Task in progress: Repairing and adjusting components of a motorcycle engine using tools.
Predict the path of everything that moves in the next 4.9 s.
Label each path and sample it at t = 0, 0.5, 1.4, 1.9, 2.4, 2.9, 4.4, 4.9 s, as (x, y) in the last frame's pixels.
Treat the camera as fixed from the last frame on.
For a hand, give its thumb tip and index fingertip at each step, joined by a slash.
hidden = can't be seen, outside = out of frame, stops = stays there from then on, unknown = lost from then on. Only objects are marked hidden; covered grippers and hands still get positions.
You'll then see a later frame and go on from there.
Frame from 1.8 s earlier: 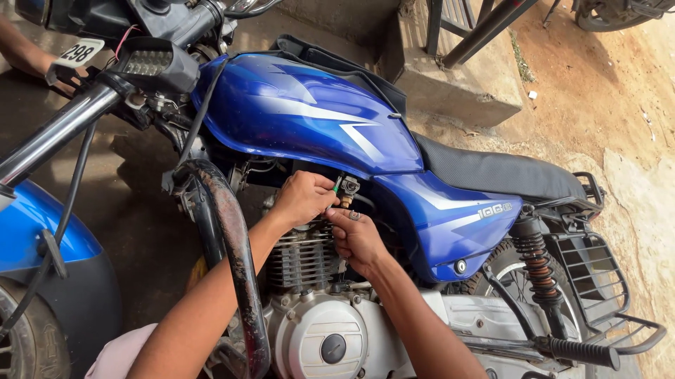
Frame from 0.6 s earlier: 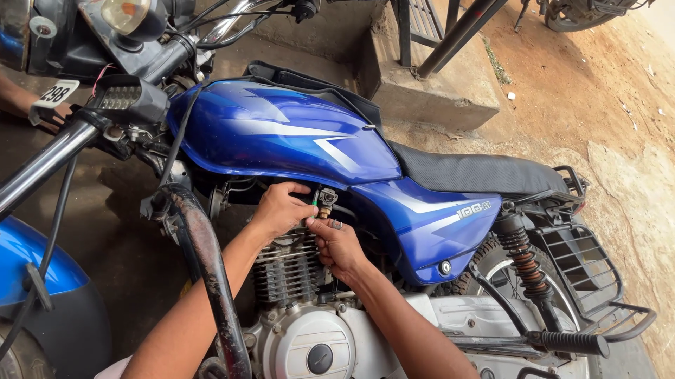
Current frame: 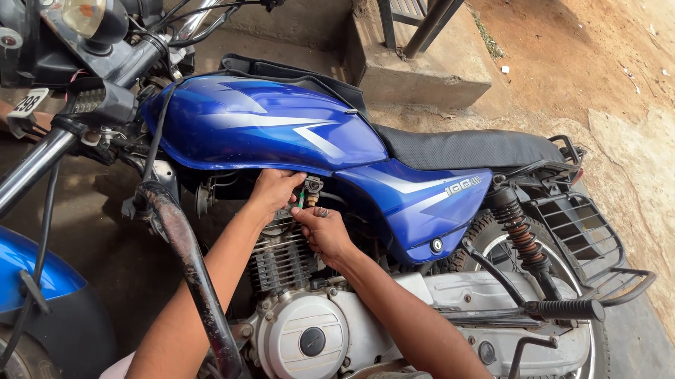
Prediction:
green-handled screwdriver: (301, 200) (303, 222) (328, 195) (331, 192) (328, 192) stops
left hand: (305, 174)/(308, 178) (272, 182)/(273, 186) (325, 193)/(308, 187) (324, 193)/(311, 189) (325, 191)/(310, 190) (324, 188)/(308, 195) (323, 186)/(305, 201) (322, 185)/(303, 203)
right hand: (295, 208)/(303, 220) (304, 232)/(305, 241) (329, 204)/(323, 214) (331, 201)/(324, 209) (326, 200)/(321, 209) (329, 199)/(321, 206) (318, 201)/(320, 211) (318, 201)/(320, 210)

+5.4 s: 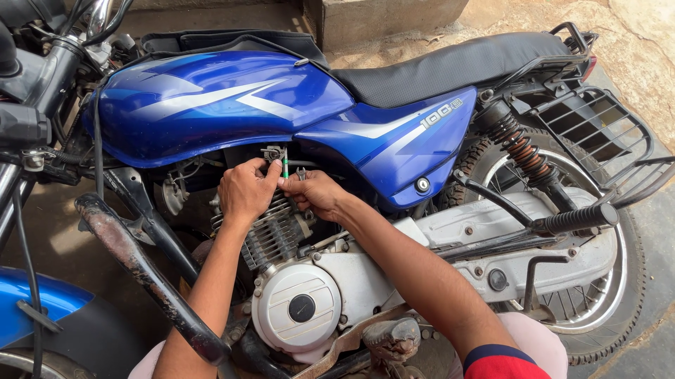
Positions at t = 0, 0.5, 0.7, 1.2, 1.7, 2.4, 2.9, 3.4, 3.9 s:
green-handled screwdriver: (285, 168) (287, 168) (289, 169) (289, 168) (289, 168) (291, 168) (291, 183) (294, 195) (296, 205)
metal fuel valve with green filter tube: (272, 155) (275, 156) (276, 156) (277, 155) (278, 156) (279, 159) (277, 169) (281, 176) (280, 184)
left hand: (278, 164)/(269, 183) (281, 163)/(271, 183) (282, 163)/(272, 183) (283, 164)/(274, 185) (283, 163)/(274, 183) (283, 167)/(273, 186) (282, 177)/(272, 191) (290, 180)/(273, 195) (292, 188)/(270, 204)
right hand: (280, 180)/(289, 189) (285, 179)/(289, 186) (286, 181)/(289, 187) (284, 180)/(294, 189) (285, 183)/(293, 188) (285, 182)/(293, 190) (290, 195)/(294, 198) (297, 208)/(298, 207) (301, 221)/(303, 222)

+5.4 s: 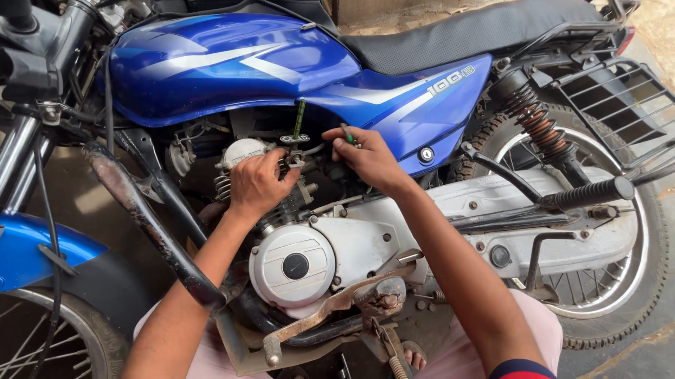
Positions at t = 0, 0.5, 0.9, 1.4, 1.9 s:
green-handled screwdriver: (349, 138) (314, 154) (318, 158) hidden hidden
metal fuel valve with green filter tube: (294, 157) (291, 156) (298, 157) (292, 158) (250, 160)
dark rubber fuel hose: (316, 148) (312, 152) (308, 154) (304, 157) (299, 151)
left hand: (298, 168)/(283, 159) (289, 164)/(277, 149) (290, 168)/(289, 147) (303, 165)/(286, 166) (262, 166)/(257, 161)
right hand: (335, 139)/(325, 140) (303, 160)/(300, 159) (304, 162)/(303, 170) (305, 167)/(304, 159) (305, 162)/(304, 157)

